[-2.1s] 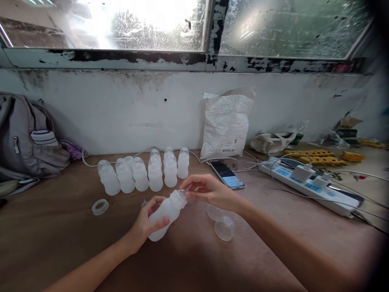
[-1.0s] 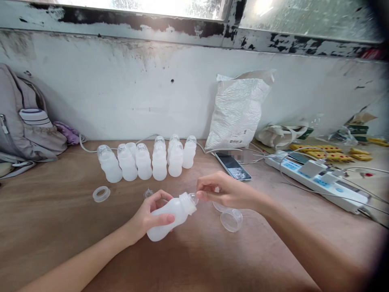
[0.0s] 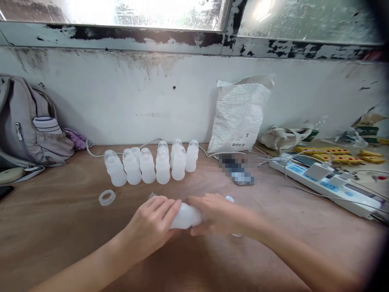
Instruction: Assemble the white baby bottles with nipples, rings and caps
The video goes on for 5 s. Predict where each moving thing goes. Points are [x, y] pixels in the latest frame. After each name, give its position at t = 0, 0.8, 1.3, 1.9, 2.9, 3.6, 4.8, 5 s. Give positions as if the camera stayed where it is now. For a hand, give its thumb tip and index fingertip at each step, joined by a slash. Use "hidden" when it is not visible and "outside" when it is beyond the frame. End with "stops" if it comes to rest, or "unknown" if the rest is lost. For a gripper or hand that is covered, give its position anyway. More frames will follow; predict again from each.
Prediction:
white baby bottle: [181, 216] [175, 215] [175, 233] [174, 221] [165, 217] [173, 233] [150, 145] [151, 149]
white ring with clear nipple: [199, 216] [192, 215] [191, 236] [193, 218] [183, 200] [194, 219] hidden hidden
clear bottle cap: [227, 202] [227, 202] [227, 202] [226, 203] [194, 194] [202, 214] [150, 133] [151, 141]
left hand: [176, 220]/[182, 204] [168, 216]/[174, 204] [170, 237]/[178, 221] [182, 240]/[181, 222] [179, 215]/[178, 208] [192, 246]/[189, 238] [106, 215]/[113, 213] [104, 205]/[108, 196]
right hand: [192, 233]/[187, 213] [189, 231]/[189, 220] [189, 263]/[195, 249] [230, 203]/[220, 196] [196, 178]/[208, 196] [209, 198]/[201, 217] [144, 132]/[149, 131] [144, 143]/[150, 140]

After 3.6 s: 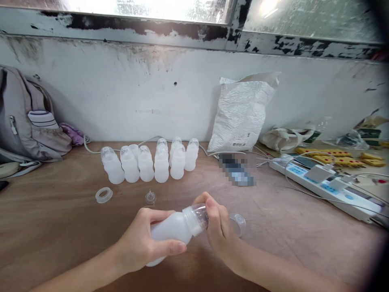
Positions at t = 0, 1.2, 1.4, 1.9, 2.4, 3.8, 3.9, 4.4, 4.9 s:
white baby bottle: [170, 234] [149, 143] [149, 147] [146, 145] stops
clear bottle cap: [201, 216] [149, 131] [150, 138] [146, 137] stops
white screw ring: [104, 195] [104, 195] [106, 196] [107, 199] [116, 205] [164, 205] [169, 202] [168, 206] [168, 212]
clear silicone nipple: [150, 196] [150, 196] [150, 196] [150, 196] [151, 195] [166, 202] [169, 201] [168, 205] [168, 210]
left hand: [189, 250]/[187, 240] [102, 214]/[109, 212] [100, 203]/[104, 194] [104, 201]/[107, 191] [112, 213]/[116, 200] [163, 191]/[164, 194] [162, 190]/[165, 192] [167, 210]/[167, 204] [165, 213]/[166, 212]
right hand: [208, 199]/[199, 218] [142, 130]/[148, 128] [142, 140]/[148, 138] [136, 143]/[143, 141] [143, 178]/[144, 178] [170, 205]/[165, 198] [172, 199]/[169, 197] [168, 213]/[169, 205] [169, 217]/[169, 208]

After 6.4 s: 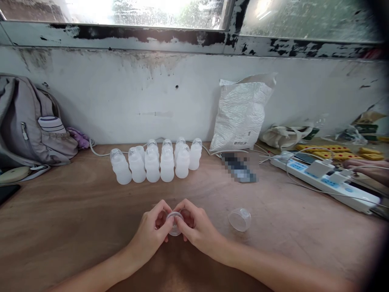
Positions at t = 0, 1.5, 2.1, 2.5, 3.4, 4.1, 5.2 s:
white screw ring: [175, 223] [174, 220] [175, 223] [174, 222] [177, 208] [172, 221] [189, 177]
clear silicone nipple: [175, 223] [174, 220] [175, 223] [174, 222] [179, 206] [178, 216] [195, 181]
white baby bottle: [140, 152] [140, 152] [140, 152] [140, 152] [140, 152] [140, 151] [172, 176]
left hand: [177, 215]/[174, 223] [171, 222]/[172, 219] [173, 217]/[172, 219] [174, 213]/[171, 218] [173, 213]/[170, 213] [145, 146]/[138, 148] [171, 170]/[164, 160]
right hand: [175, 218]/[176, 219] [180, 223]/[178, 220] [177, 220]/[179, 220] [178, 212]/[177, 217] [183, 197]/[182, 210] [180, 198]/[184, 215] [199, 180]/[197, 189]

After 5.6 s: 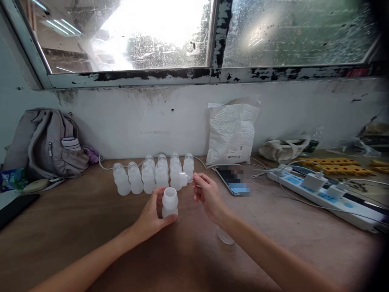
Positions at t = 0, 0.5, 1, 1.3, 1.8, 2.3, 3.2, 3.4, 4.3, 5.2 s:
white screw ring: [183, 179] [181, 189] [176, 192] [177, 194] [177, 195] [176, 195] [177, 196] [177, 196] [175, 197] [177, 201]
clear silicone nipple: [189, 179] [187, 185] [181, 190] [182, 191] [182, 193] [181, 192] [182, 193] [182, 194] [181, 197] [182, 199]
white baby bottle: [170, 206] [168, 203] [159, 200] [160, 202] [160, 203] [160, 202] [160, 205] stops
left hand: [174, 213]/[168, 193] [173, 210]/[170, 196] [162, 204]/[160, 193] [163, 206]/[160, 195] [162, 205]/[160, 196] [162, 205]/[160, 197] [160, 203]/[160, 202] [160, 202]/[159, 202] [160, 204]/[158, 202] [161, 205]/[159, 205]
right hand: [194, 174]/[194, 182] [190, 176]/[194, 187] [183, 182]/[185, 188] [185, 188]/[186, 190] [183, 190]/[186, 193] [183, 187]/[188, 196] [182, 196]/[180, 191] [183, 198]/[180, 192] [181, 194]/[180, 191] [182, 199]/[182, 199]

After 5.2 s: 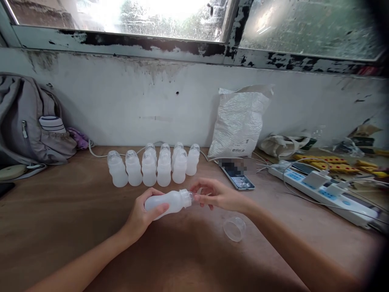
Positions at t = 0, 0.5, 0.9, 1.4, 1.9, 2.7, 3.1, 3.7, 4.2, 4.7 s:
white screw ring: [185, 198] [185, 195] [187, 198] [209, 222] [199, 231] [178, 196] [176, 228] [174, 215] [171, 233] [177, 260]
clear silicone nipple: [191, 196] [190, 194] [193, 195] [216, 210] [204, 223] [183, 191] [184, 226] [181, 213] [181, 233] hidden
white baby bottle: [163, 204] [165, 201] [166, 203] [177, 238] [183, 242] [167, 210] [156, 232] [155, 221] [151, 237] [160, 262]
clear bottle cap: [235, 228] [235, 228] [235, 228] [235, 228] [235, 228] [235, 228] [211, 217] [185, 211] [185, 235] [192, 267]
left hand: [168, 203]/[164, 201] [170, 204]/[165, 197] [172, 210]/[168, 198] [169, 231]/[194, 237] [185, 266]/[194, 247] [178, 233]/[163, 200] [161, 249]/[159, 217] [160, 233]/[159, 207] [154, 250]/[157, 221] unknown
right hand: [193, 196]/[191, 195] [190, 190]/[192, 199] [189, 188]/[195, 200] [220, 251]/[189, 208] [181, 228]/[179, 216] [207, 217]/[204, 187] [215, 232]/[209, 212] [183, 230]/[181, 211] [185, 246]/[182, 227] [180, 257]/[170, 240]

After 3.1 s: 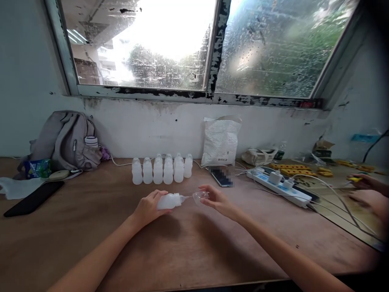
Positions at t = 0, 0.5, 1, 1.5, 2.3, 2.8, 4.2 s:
white screw ring: [178, 200] [177, 194] [175, 202] [179, 218] [179, 196] [173, 196] hidden
white baby bottle: [167, 202] [165, 197] [164, 204] [169, 219] [175, 201] [174, 201] [150, 160]
clear bottle cap: [200, 197] [184, 193] [184, 209] [189, 227] [182, 198] [172, 195] [149, 154]
right hand: [200, 198]/[198, 191] [182, 197]/[181, 189] [184, 210]/[182, 198] [181, 218]/[175, 209] [183, 197]/[183, 184] [176, 211]/[173, 203] [198, 182]/[196, 186]

